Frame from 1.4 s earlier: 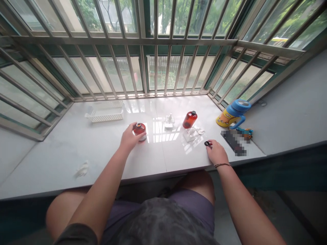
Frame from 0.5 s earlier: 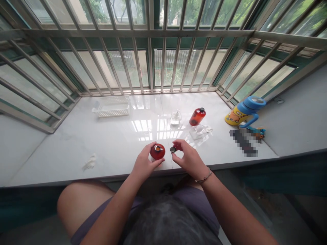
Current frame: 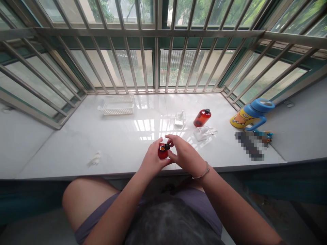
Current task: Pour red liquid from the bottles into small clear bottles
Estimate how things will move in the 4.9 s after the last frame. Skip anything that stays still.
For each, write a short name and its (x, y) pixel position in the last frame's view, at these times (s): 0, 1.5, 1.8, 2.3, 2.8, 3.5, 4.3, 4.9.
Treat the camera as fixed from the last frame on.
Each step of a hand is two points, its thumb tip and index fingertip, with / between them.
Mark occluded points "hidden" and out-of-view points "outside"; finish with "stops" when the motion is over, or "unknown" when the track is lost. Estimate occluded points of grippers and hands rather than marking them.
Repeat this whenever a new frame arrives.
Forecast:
right hand: (171, 150)/(164, 138) (168, 155)/(172, 141) (167, 156)/(171, 143) (167, 157)/(170, 144) (166, 156)/(170, 144) (164, 158)/(167, 146) (166, 156)/(168, 145) (169, 156)/(173, 144)

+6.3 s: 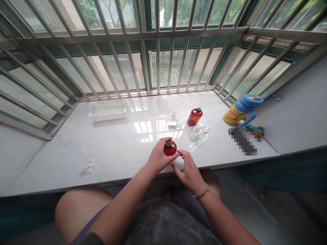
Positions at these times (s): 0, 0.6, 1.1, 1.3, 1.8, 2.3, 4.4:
red bottle with white label: (170, 148) (181, 127) (178, 130) stops
black bottle cap: (169, 144) (181, 123) stops
red bottle with black cap: (195, 117) (195, 117) (195, 117) (195, 117) (194, 117) (187, 109) (179, 130)
small clear square bottle: (173, 120) (173, 120) (174, 116) (174, 117) (146, 124) (121, 148) (124, 151)
left hand: (178, 154)/(173, 139) (190, 131)/(181, 119) (177, 112)/(175, 111) (176, 113)/(175, 112) (145, 117)/(143, 118) (118, 141)/(115, 141) (87, 198)/(88, 198)
right hand: (175, 165)/(177, 151) (192, 165)/(192, 157) (201, 150)/(201, 142) (203, 137)/(202, 131) (195, 111)/(195, 109) (194, 104)/(194, 99) unknown

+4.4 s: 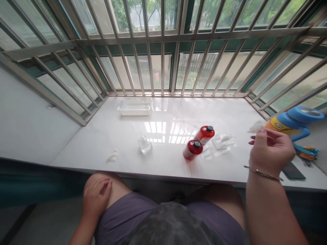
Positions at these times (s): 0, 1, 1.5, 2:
small white tissue: hidden (164, 135) (170, 129) (159, 135)

